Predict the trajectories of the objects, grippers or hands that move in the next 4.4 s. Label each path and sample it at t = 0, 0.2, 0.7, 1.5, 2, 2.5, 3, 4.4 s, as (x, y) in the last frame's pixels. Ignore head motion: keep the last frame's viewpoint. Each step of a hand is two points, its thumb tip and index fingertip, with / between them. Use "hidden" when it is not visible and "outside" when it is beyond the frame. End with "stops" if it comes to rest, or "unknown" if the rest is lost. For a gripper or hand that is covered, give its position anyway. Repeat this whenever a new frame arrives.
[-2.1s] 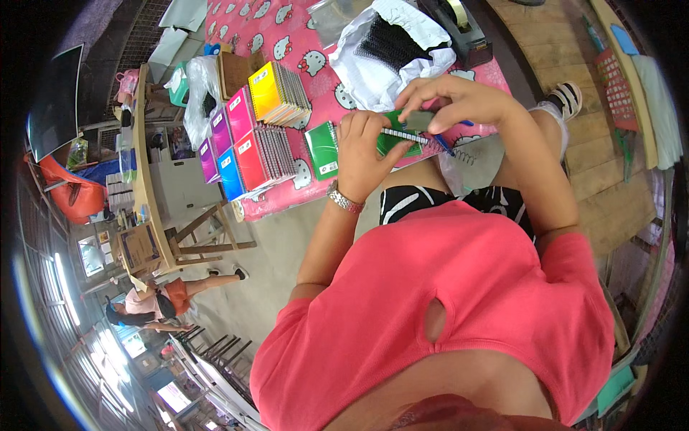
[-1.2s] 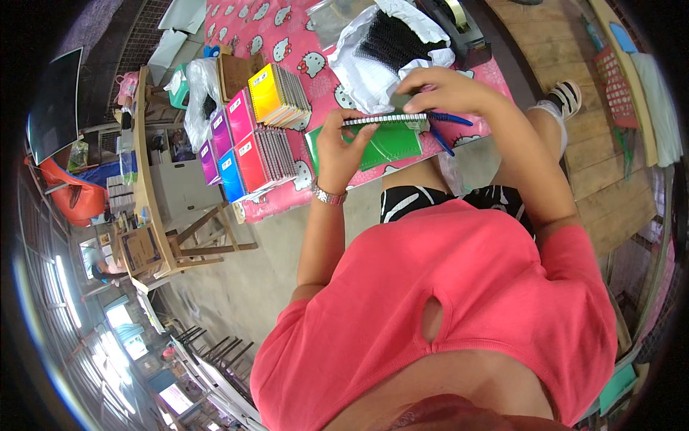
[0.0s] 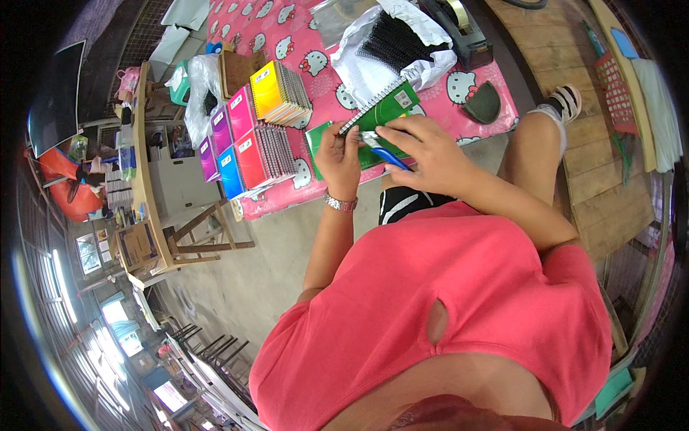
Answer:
green notebook: (384, 112) (378, 109) (312, 128) (321, 139) stops
green notebook: (371, 155) (371, 155) (371, 155) (371, 155) (379, 129) (376, 127) (383, 128) (377, 137)
blue-handled pliers: (385, 154) (373, 154) (427, 121) (434, 130) stops
dark green rubber pad: (482, 102) (482, 102) (482, 102) (482, 102) (482, 102) (482, 102) (482, 102) (405, 122)
black spiral coil: (371, 106) (370, 103) (337, 124) (336, 131) (336, 131) hidden hidden hidden
black spiral coil: hidden hidden hidden hidden (412, 104) (429, 128) (429, 130) (400, 139)
left hand: (353, 130)/(348, 122) (351, 136)/(347, 125) (303, 152)/(296, 149) (355, 152)/(344, 141) (384, 160)/(389, 148) (384, 133)/(379, 124) (395, 136)/(390, 121) (392, 145)/(377, 129)
right hand: (396, 165)/(383, 130) (387, 166)/(371, 133) (422, 133)/(419, 108) (385, 56)/(383, 51) (413, 94)/(399, 87) (432, 123)/(421, 112) (428, 132)/(417, 119) (410, 139)/(402, 129)

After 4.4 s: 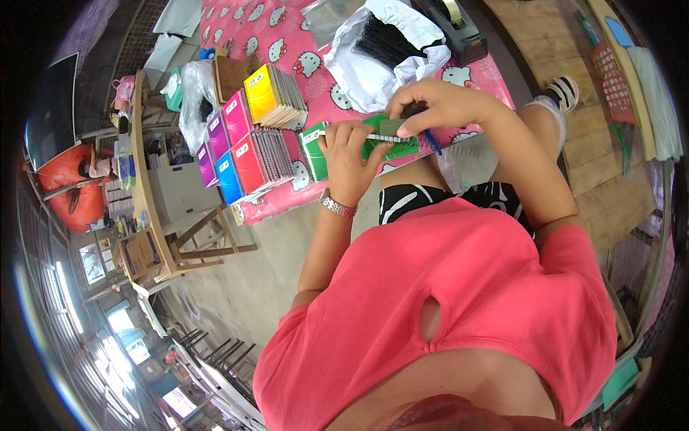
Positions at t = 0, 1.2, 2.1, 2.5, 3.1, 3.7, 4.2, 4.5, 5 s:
green notebook: (372, 138) (368, 139) (363, 115) (364, 114) (335, 118) (322, 144) (318, 152) stops
green notebook: (398, 149) (398, 149) (398, 149) (398, 149) (398, 149) (398, 149) (398, 149) (398, 149) (380, 135)
blue-handled pliers: (430, 138) (430, 138) (426, 127) (393, 145) (383, 152) (433, 120) stops
dark green rubber pad: (398, 123) (375, 119) (479, 94) stops
black spiral coil: (396, 139) (370, 135) (356, 102) (356, 109) (355, 111) (339, 145) stops
black spiral coil: hidden hidden hidden hidden hidden hidden hidden (371, 32) (422, 104)
left hand: (388, 146)/(373, 130) (363, 142)/(345, 128) (334, 136)/(329, 128) (342, 138)/(336, 128) (328, 143)/(326, 129) (324, 146)/(309, 126) (322, 154)/(310, 135) (323, 153)/(310, 135) (396, 164)/(396, 145)
right hand: (406, 138)/(397, 129) (382, 135)/(374, 122) (430, 144)/(430, 115) (409, 160)/(401, 117) (401, 174)/(385, 138) (421, 78)/(423, 73) (372, 60)/(372, 56) (379, 26)/(372, 19) (420, 101)/(407, 89)

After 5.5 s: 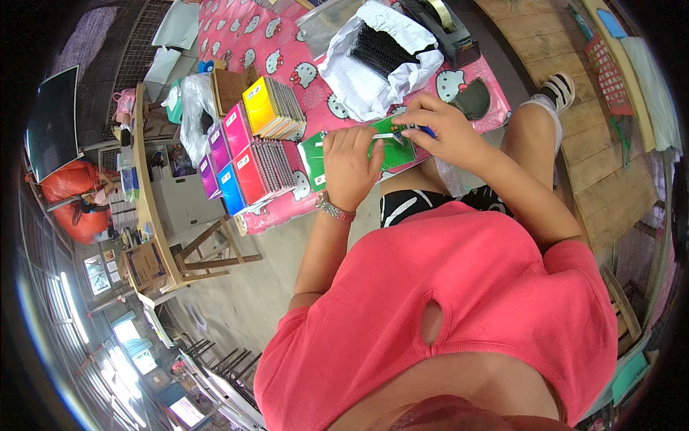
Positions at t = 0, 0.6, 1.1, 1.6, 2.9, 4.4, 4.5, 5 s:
green notebook: (368, 136) (369, 141) (365, 146) (371, 148) (375, 147) (372, 121) (373, 121) (305, 155)
blue-handled pliers: (425, 130) (425, 130) (425, 130) (425, 130) (425, 130) (365, 170) (366, 170) (419, 120)
dark green rubber pad: (473, 99) (473, 99) (473, 99) (419, 136) (388, 125) (462, 96) stops
black spiral coil: (415, 133) (418, 141) (443, 162) (445, 155) (388, 145) (365, 119) (366, 120) (324, 151)
left hand: (380, 142)/(375, 133) (382, 146)/(380, 134) (392, 153)/(387, 141) (394, 157)/(381, 142) (375, 150)/(356, 136) (351, 157)/(342, 142) (350, 158)/(343, 142) (298, 177)/(291, 174)
right hand: (410, 133)/(398, 121) (411, 146)/(405, 134) (414, 125)/(414, 111) (436, 151)/(405, 140) (399, 141)/(378, 131) (383, 176)/(369, 156) (383, 179)/(370, 161) (424, 125)/(422, 112)

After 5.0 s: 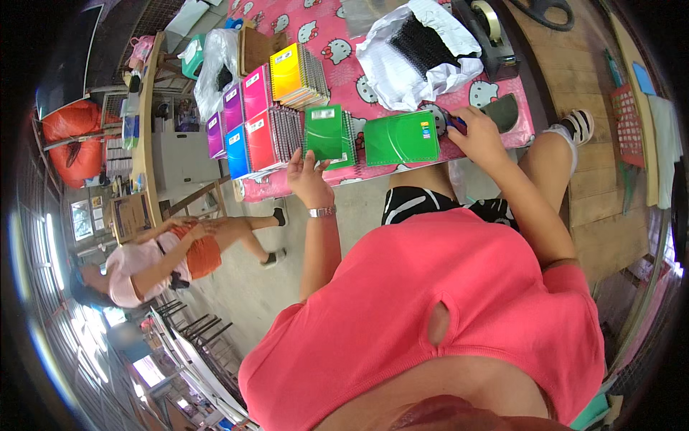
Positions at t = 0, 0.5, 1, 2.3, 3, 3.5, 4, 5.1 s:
green notebook: (401, 139) (401, 139) (399, 133) (391, 128) (391, 132) (397, 133) (399, 133) (400, 116)
blue-handled pliers: (453, 122) (468, 139) stops
dark green rubber pad: (501, 112) (501, 112) (501, 112) (501, 112) (440, 118) (453, 124) (442, 129) (504, 108)
black spiral coil: hidden hidden (385, 43) (453, 143) (477, 158) (472, 151) (450, 147) (401, 106)
left hand: (310, 154)/(302, 149) (324, 163)/(314, 158) (408, 162)/(411, 147) (423, 141)/(422, 127) (413, 147)/(401, 130) (420, 146)/(407, 127) (417, 144)/(402, 127) (370, 130)/(363, 120)
right hand: (448, 128)/(449, 115) (409, 59)/(410, 52) (400, 45)/(400, 43) (450, 124)/(449, 112) (443, 139)/(423, 124) (449, 138)/(427, 123) (447, 140)/(426, 125) (467, 135)/(473, 110)

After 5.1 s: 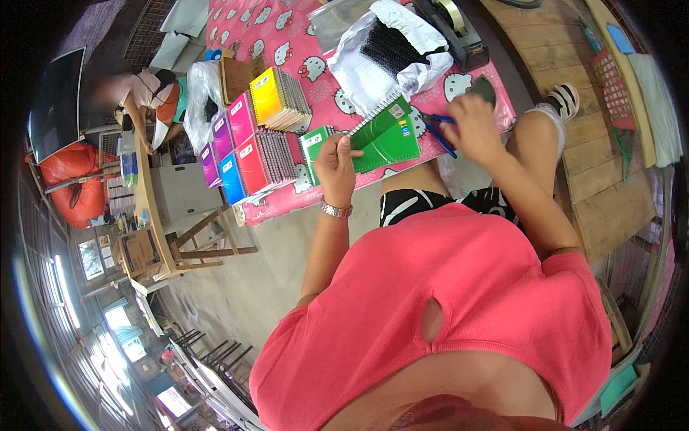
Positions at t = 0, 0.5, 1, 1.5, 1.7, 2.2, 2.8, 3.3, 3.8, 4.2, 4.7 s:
green notebook: (379, 121) (372, 126) (362, 117) (359, 113) (334, 123) (320, 149) (317, 153) stops
blue-handled pliers: (437, 128) (420, 126) (376, 158) (378, 171) (408, 140) (439, 135) stops
black spiral coil: (374, 112) (362, 120) (352, 113) (354, 111) (333, 122) (335, 149) stops
black spiral coil: hidden hidden hidden hidden hidden hidden hidden hidden (393, 27) (542, 47) (447, 94)
left hand: (352, 139)/(345, 131) (351, 136)/(343, 129) (343, 138)/(340, 134) (343, 147)/(339, 139) (310, 144)/(307, 134) (326, 142)/(314, 128) (333, 153)/(314, 141) (345, 182)/(330, 159) (333, 182)/(325, 165) (323, 167)/(312, 153) (401, 164)/(402, 150)
right hand: (450, 129)/(453, 104) (431, 150)/(432, 112) (394, 170)/(384, 132) (375, 176)/(367, 162) (406, 153)/(397, 130) (417, 90)/(420, 84) (385, 61)/(383, 54) (385, 64)/(388, 58) (403, 31)/(391, 28) (534, 22)/(525, 8) (438, 96)/(426, 81)

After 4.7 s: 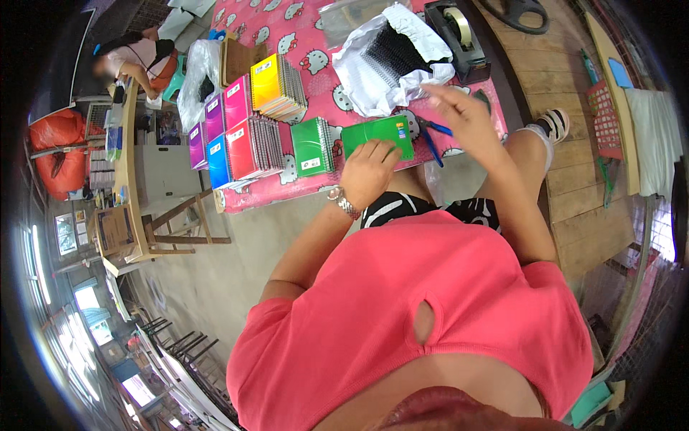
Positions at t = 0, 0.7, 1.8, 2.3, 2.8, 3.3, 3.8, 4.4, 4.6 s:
green notebook: (377, 138) (370, 133) (375, 143) (386, 141) (386, 139) (383, 139) (380, 122) stops
blue-handled pliers: (431, 134) (431, 134) (431, 134) (431, 134) (431, 134) (431, 134) (431, 134) (382, 157) (367, 158)
dark green rubber pad: (481, 102) (481, 102) (440, 116) (432, 125) (429, 127) (401, 127) (473, 106) stops
black spiral coil: (447, 102) (425, 140) (446, 161) (430, 162) (422, 149) (386, 137) (368, 115) stops
left hand: (392, 165)/(395, 152) (392, 142)/(389, 131) (387, 152)/(382, 138) (395, 153)/(387, 135) (394, 150)/(384, 132) (374, 141)/(364, 129) (349, 138)/(347, 129) stops
right hand: (439, 103)/(429, 88) (418, 141)/(408, 131) (444, 136)/(431, 115) (427, 137)/(409, 130) (429, 140)/(405, 129) (412, 136)/(392, 125) (442, 135)/(448, 116) (393, 174)/(387, 138) (379, 175)/(371, 143)

